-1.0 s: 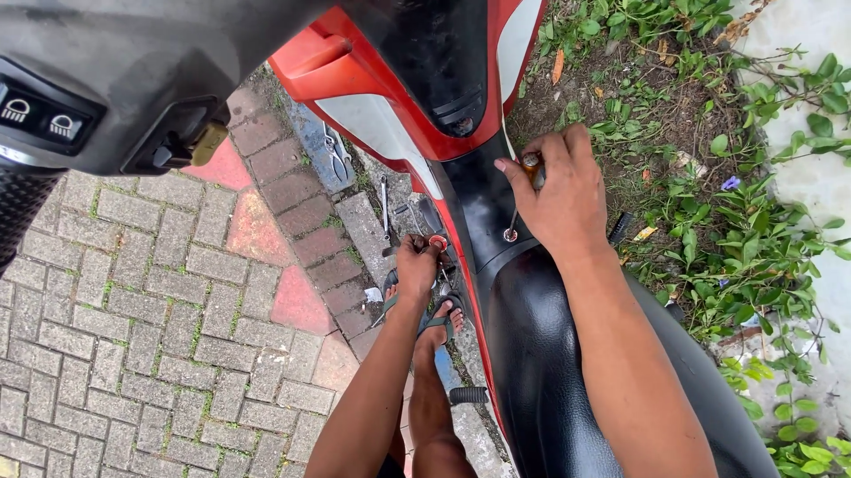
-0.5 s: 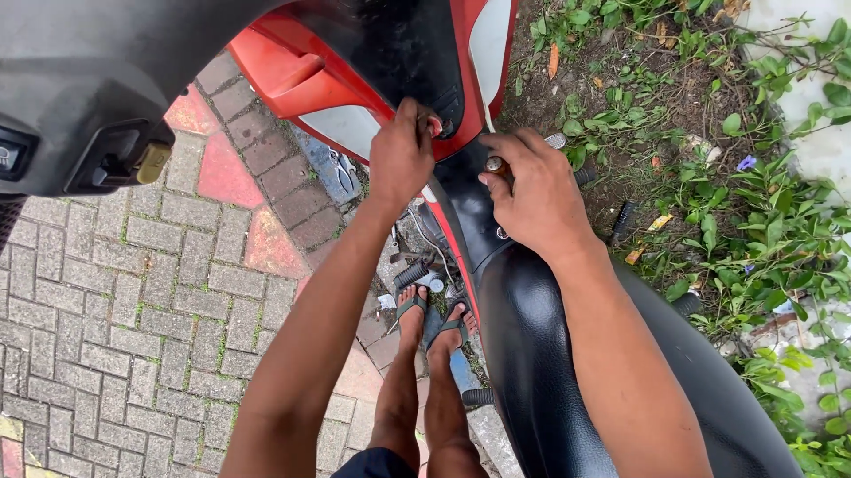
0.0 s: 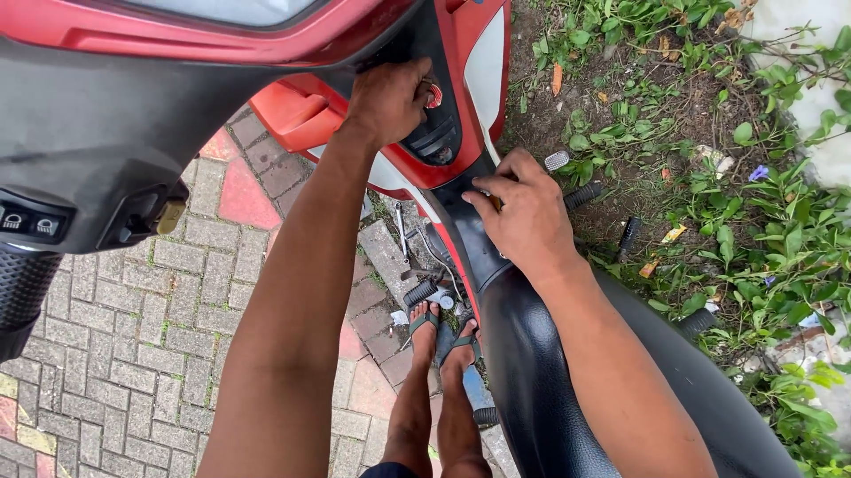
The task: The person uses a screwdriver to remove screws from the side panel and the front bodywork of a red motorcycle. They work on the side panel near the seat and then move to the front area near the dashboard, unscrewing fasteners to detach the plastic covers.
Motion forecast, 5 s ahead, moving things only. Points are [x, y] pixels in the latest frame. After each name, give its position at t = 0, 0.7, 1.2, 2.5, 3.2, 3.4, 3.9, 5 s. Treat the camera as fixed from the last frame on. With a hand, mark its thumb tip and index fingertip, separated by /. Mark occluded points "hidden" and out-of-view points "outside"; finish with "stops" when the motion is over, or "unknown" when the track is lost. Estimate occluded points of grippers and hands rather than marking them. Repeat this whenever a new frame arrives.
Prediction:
amber-handled screwdriver: [489, 199] hidden hidden [483, 203] [502, 214] [501, 216] [495, 208] [531, 191]
screw with red washer: [432, 96] [435, 97] [436, 98] [436, 98] [437, 98] [437, 99] [436, 98] [440, 173]
left hand: [420, 96]/[421, 88] [433, 98]/[430, 102] [435, 98]/[431, 104] [433, 98]/[435, 100] [421, 94]/[429, 105] [420, 94]/[432, 100] [423, 94]/[430, 102] [442, 173]/[425, 190]
right hand: [465, 197]/[475, 178] [461, 203]/[463, 195] [463, 208]/[453, 206] [473, 209]/[475, 194] [499, 204]/[475, 182] [496, 207]/[476, 189] [486, 207]/[469, 189] [529, 155]/[520, 134]

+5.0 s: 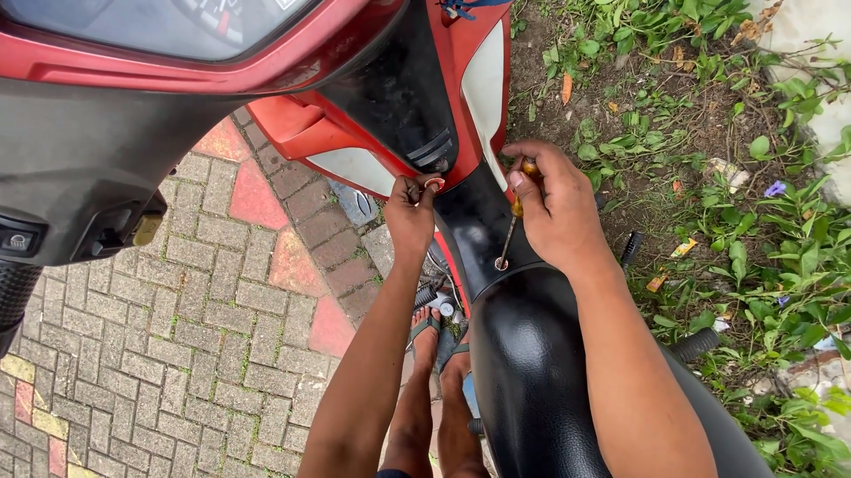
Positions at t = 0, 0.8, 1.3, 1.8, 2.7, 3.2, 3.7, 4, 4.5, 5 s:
amber-handled screwdriver: [517, 207] [519, 206] [518, 210] [517, 214] [518, 210] [517, 207] [532, 186] [553, 184] [548, 191] [592, 302]
screw with red washer: [435, 183] [444, 167] [443, 166] [444, 163] [445, 164] [435, 168] stops
left hand: [438, 184]/[419, 200] [443, 166]/[424, 189] [443, 165]/[427, 188] [443, 163]/[434, 181] [441, 168]/[442, 171] [468, 189]/[467, 190] [457, 201]/[445, 211] [542, 268]/[522, 272] [558, 293]/[542, 293] [530, 281]/[522, 284]
right hand: [517, 171]/[507, 150] [518, 172]/[505, 154] [514, 175]/[504, 156] [512, 179]/[503, 160] [513, 176]/[504, 157] [513, 171]/[504, 150] [541, 157]/[552, 130] [564, 157]/[589, 146] [555, 172]/[590, 169] [629, 328]/[654, 336]

